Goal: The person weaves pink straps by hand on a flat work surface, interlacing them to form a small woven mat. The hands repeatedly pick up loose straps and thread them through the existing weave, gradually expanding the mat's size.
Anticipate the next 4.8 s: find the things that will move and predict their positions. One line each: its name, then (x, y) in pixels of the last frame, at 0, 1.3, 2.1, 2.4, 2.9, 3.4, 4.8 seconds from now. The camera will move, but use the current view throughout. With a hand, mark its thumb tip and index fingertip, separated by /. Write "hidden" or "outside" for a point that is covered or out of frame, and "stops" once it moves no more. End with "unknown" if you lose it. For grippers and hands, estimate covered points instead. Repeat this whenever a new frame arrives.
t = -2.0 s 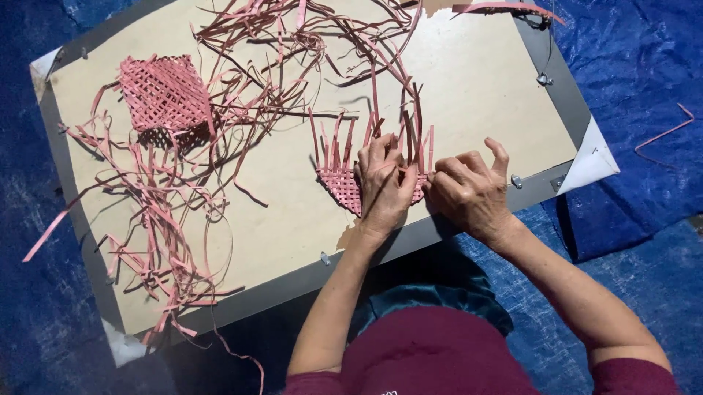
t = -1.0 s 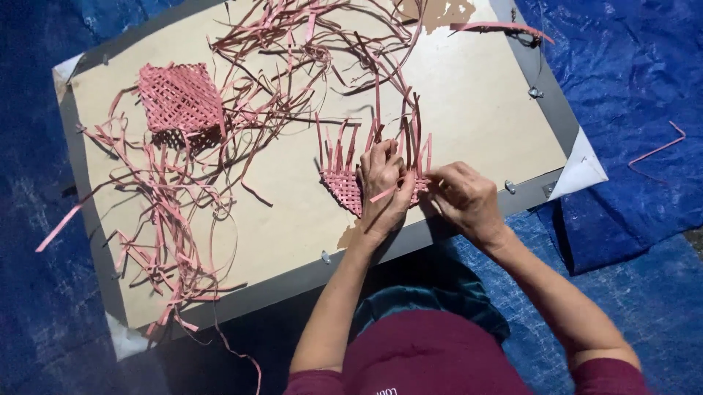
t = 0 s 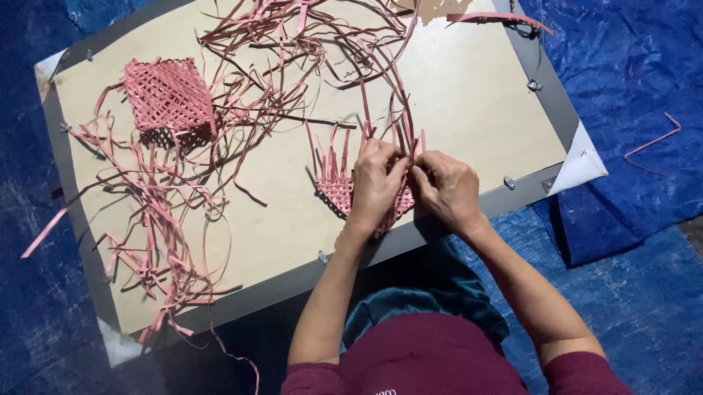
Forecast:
left hand: (402, 161)/(403, 154) (406, 161)/(410, 150) (407, 177)/(411, 177) (395, 169)/(395, 168) (405, 169)/(393, 172) (404, 168)/(394, 172) (398, 179)/(390, 180)
right hand: (413, 167)/(415, 168) (413, 163)/(411, 169) (414, 169)/(412, 169) (412, 181)/(413, 174) (415, 175)/(418, 176) (420, 185)/(423, 178) (421, 194)/(423, 176)

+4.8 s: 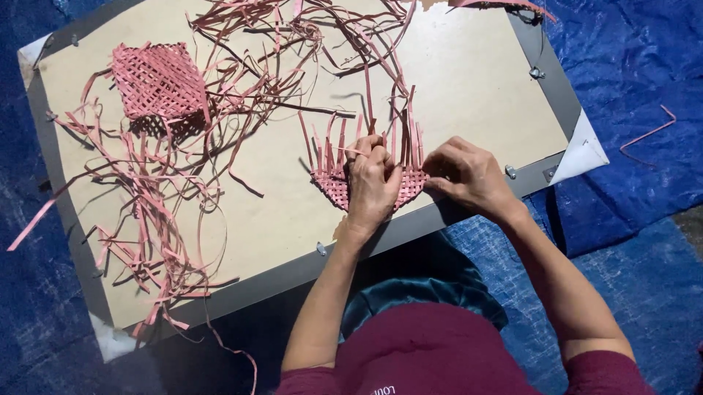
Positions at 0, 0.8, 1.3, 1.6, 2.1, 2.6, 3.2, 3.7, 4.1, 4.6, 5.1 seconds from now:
partly woven pink mat with loose strap ends: (368, 180) (369, 179) (367, 178) (366, 177) (365, 177) (347, 172) (342, 171) (342, 169) (347, 172) stops
left hand: (398, 169)/(390, 171) (397, 174)/(391, 172) (409, 171)/(402, 167) (405, 171)/(399, 169) (406, 171)/(398, 172) (388, 152)/(382, 157) (382, 146)/(378, 153) (381, 149)/(376, 153) (360, 153)/(360, 137) (363, 150)/(338, 124) (354, 125)/(365, 123)
right hand: (422, 184)/(424, 166) (431, 180)/(432, 182) (429, 183)/(434, 180) (429, 181)/(431, 180) (413, 161)/(419, 153) (392, 150)/(402, 149) (394, 145)/(402, 147) (392, 140)/(382, 133) (390, 154)/(383, 142) (376, 157)/(378, 152) (378, 151)/(380, 148)

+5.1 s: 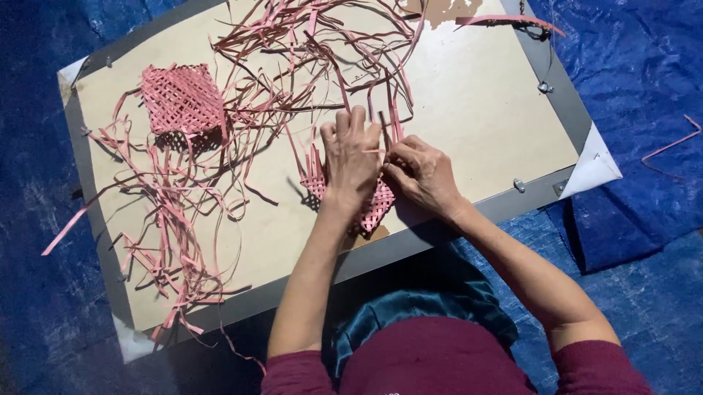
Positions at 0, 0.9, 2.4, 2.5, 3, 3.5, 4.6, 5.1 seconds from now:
left hand: (362, 139)/(373, 137) (373, 119)/(367, 118) (400, 137)/(386, 131) (381, 141)/(383, 140) (386, 169)/(386, 159) (372, 178)/(376, 164) (398, 203)/(374, 175) (397, 203)/(375, 177)
right hand: (386, 165)/(388, 162) (386, 166)/(389, 161) (390, 165)/(392, 165) (390, 165)/(390, 163) (390, 163)/(387, 162) (388, 170)/(384, 164) (396, 179)/(389, 170) (402, 195)/(400, 171)

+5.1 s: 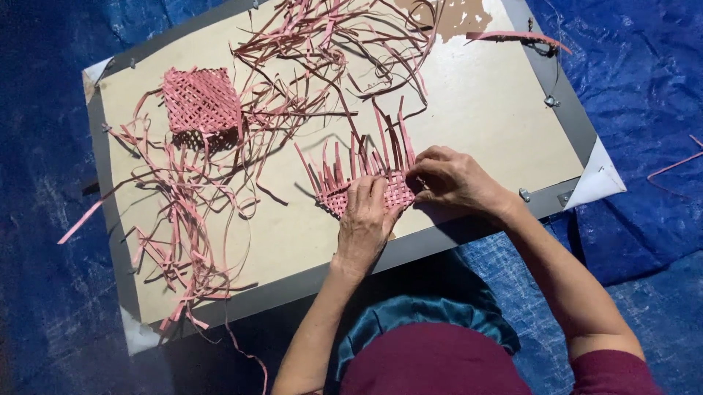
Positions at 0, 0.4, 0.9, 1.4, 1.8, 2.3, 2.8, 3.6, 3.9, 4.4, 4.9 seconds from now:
partly woven pink mat with loose strap ends: (366, 192) (366, 192) (364, 192) (365, 192) (362, 201) (364, 205) (366, 207) (366, 203) (366, 204) stops
left hand: (405, 207)/(385, 182) (402, 206)/(389, 172) (401, 206)/(398, 173) (393, 208)/(397, 178) (400, 204)/(399, 193) (398, 217)/(402, 216) (338, 211)/(342, 194) (357, 182)/(362, 174) (370, 175)/(364, 169) (380, 191)/(377, 193) (381, 213)/(386, 208)
right hand: (410, 199)/(410, 177) (411, 200)/(407, 173) (414, 198)/(407, 175) (415, 197)/(407, 175) (416, 186)/(408, 179) (393, 191)/(382, 189) (386, 182)/(386, 181) (384, 188)/(384, 181) (383, 188)/(387, 181) (384, 185)/(385, 179) (384, 192)/(380, 182)

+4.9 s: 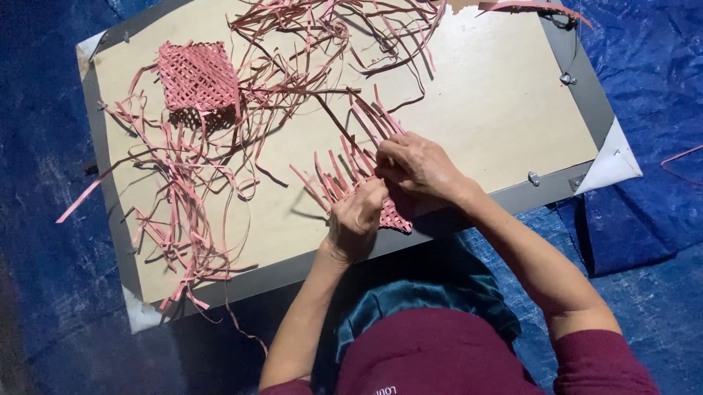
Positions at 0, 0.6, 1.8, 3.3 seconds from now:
left hand: (383, 196)/(388, 191) (413, 213)/(376, 169) (371, 204)/(365, 184) (340, 197)/(336, 175)
right hand: (386, 173)/(382, 164) (417, 198)/(396, 171) (435, 167)/(423, 140) (375, 179)/(378, 171)

